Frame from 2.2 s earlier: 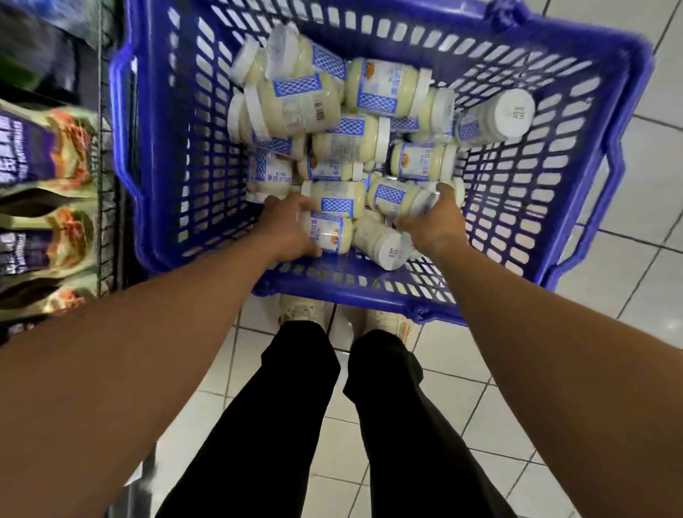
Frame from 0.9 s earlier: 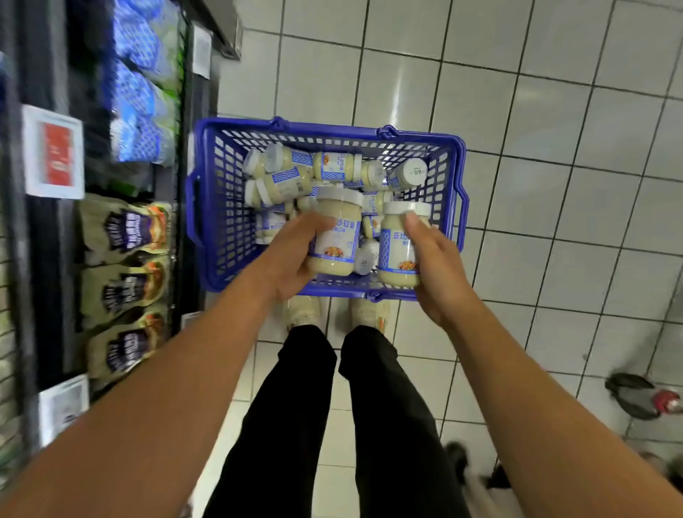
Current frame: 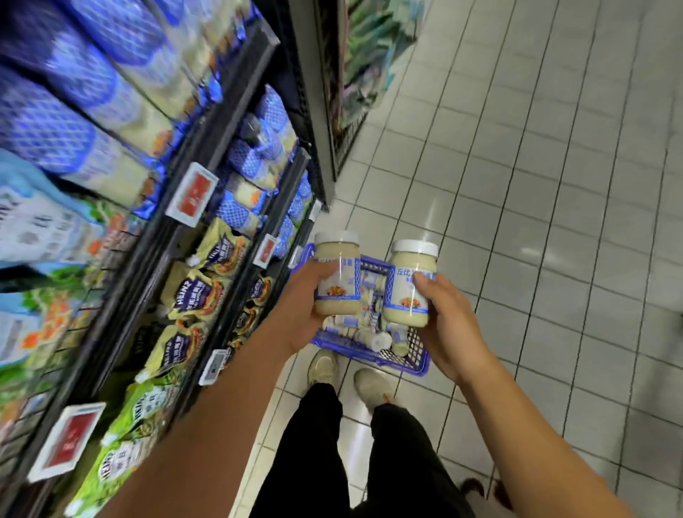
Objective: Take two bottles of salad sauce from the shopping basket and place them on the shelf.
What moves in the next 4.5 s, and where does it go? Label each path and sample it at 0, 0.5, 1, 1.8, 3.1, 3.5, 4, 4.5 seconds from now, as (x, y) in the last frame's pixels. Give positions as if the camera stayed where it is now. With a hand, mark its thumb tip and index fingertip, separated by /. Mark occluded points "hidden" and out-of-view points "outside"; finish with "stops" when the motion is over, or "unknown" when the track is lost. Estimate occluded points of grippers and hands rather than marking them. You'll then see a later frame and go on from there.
white-lidded salad sauce jar: (337, 273) (231, 362) outside hidden hidden hidden hidden hidden
white-lidded salad sauce jar: (410, 283) (329, 343) outside hidden hidden hidden hidden hidden
left hand: (334, 266)/(345, 262) (214, 367)/(238, 326) outside unknown
right hand: (411, 278)/(401, 273) (328, 333)/(308, 317) outside unknown

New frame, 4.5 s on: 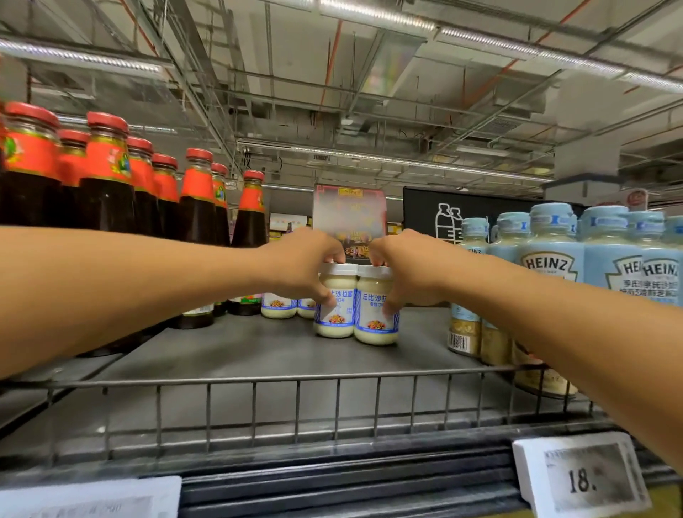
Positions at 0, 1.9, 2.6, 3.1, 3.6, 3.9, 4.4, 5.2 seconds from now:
white-lidded salad sauce jar: (336, 301) (336, 279) hidden hidden hidden hidden hidden hidden
white-lidded salad sauce jar: (377, 305) (362, 280) hidden hidden hidden hidden hidden hidden
left hand: (340, 304)/(342, 261) (350, 221)/(347, 223) unknown
right hand: (384, 317)/(374, 267) (355, 241)/(354, 224) outside unknown

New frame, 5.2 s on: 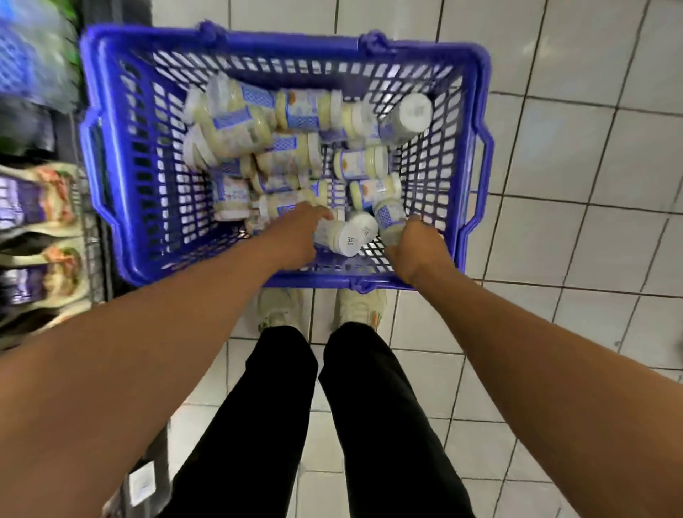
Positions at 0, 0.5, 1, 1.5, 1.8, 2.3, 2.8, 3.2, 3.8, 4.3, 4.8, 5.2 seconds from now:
white-lidded salad sauce jar: (336, 236) (340, 236) (316, 214) (306, 186) (290, 170) hidden hidden hidden hidden hidden hidden hidden
white-lidded salad sauce jar: (391, 220) (389, 213) (383, 205) (384, 201) (444, 185) hidden hidden hidden hidden hidden hidden hidden
left hand: (305, 252)/(328, 223) (333, 251)/(345, 227) (327, 220)/(321, 200) (339, 203)/(338, 181) (307, 187)/(344, 149) unknown
right hand: (387, 248)/(408, 228) (393, 228)/(401, 219) (365, 213)/(396, 209) (344, 268)/(357, 210) (385, 271)/(419, 176) unknown

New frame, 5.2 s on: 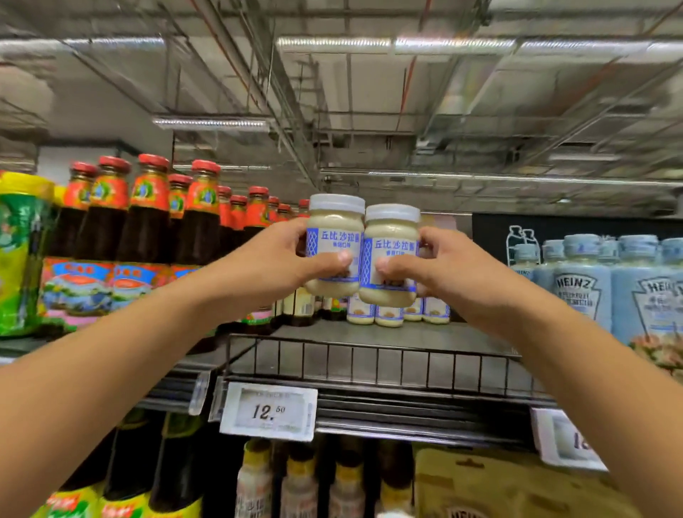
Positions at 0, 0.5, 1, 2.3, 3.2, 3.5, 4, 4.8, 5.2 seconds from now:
white-lidded salad sauce jar: (334, 246) (351, 315) (392, 314) (416, 306) stops
white-lidded salad sauce jar: (390, 255) (396, 321) (429, 317) (440, 307) (440, 306) (439, 304) (444, 310) stops
left hand: (347, 261)/(355, 242) (360, 337)/(364, 314) (399, 333)/(394, 307) (408, 299)/(405, 292) (404, 316)/(412, 285) (400, 313)/(418, 272) unknown
right hand: (376, 269)/(378, 257) (386, 343)/(402, 330) (415, 333)/(439, 322) (448, 319)/(467, 315) (452, 293)/(446, 289) (446, 294)/(442, 287) (419, 304)/(420, 287) (413, 311)/(424, 297) (411, 302)/(418, 297)

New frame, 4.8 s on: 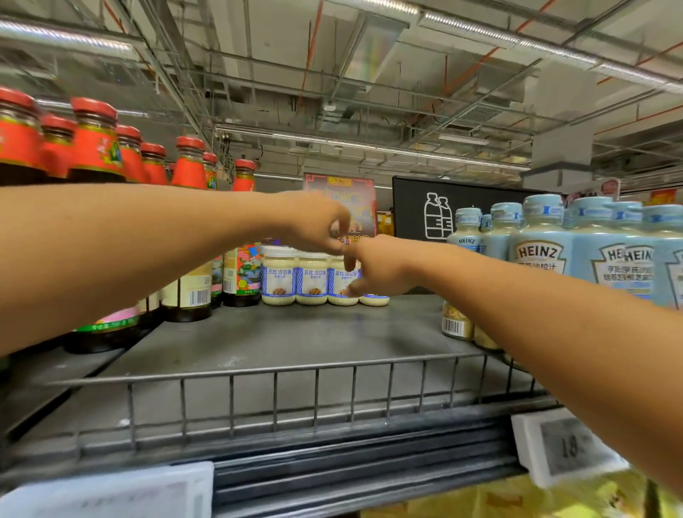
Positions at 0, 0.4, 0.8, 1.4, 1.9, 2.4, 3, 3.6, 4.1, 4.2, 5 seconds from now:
left hand: (345, 247)/(344, 230) (350, 256)/(347, 240) (402, 301)/(397, 273) unknown
right hand: (345, 290)/(355, 271) (348, 280)/(354, 273) (413, 303)/(416, 303) unknown

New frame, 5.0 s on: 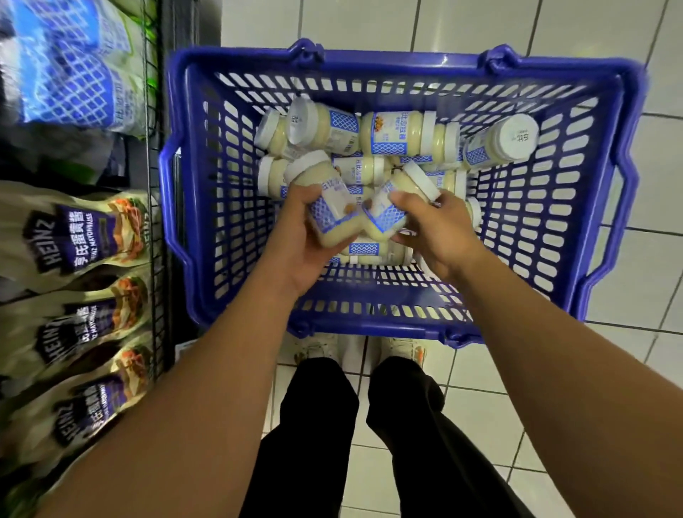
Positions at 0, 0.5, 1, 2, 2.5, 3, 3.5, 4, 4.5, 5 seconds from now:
white-lidded salad sauce jar: (326, 199) (357, 234) (374, 225) hidden hidden hidden hidden hidden hidden hidden
white-lidded salad sauce jar: (399, 200) (434, 242) (547, 270) hidden hidden hidden hidden hidden hidden hidden
left hand: (323, 190)/(339, 189) (365, 222)/(368, 221) (374, 191)/(388, 195) unknown
right hand: (388, 196)/(401, 197) (445, 231)/(417, 229) (593, 240)/(493, 236) unknown

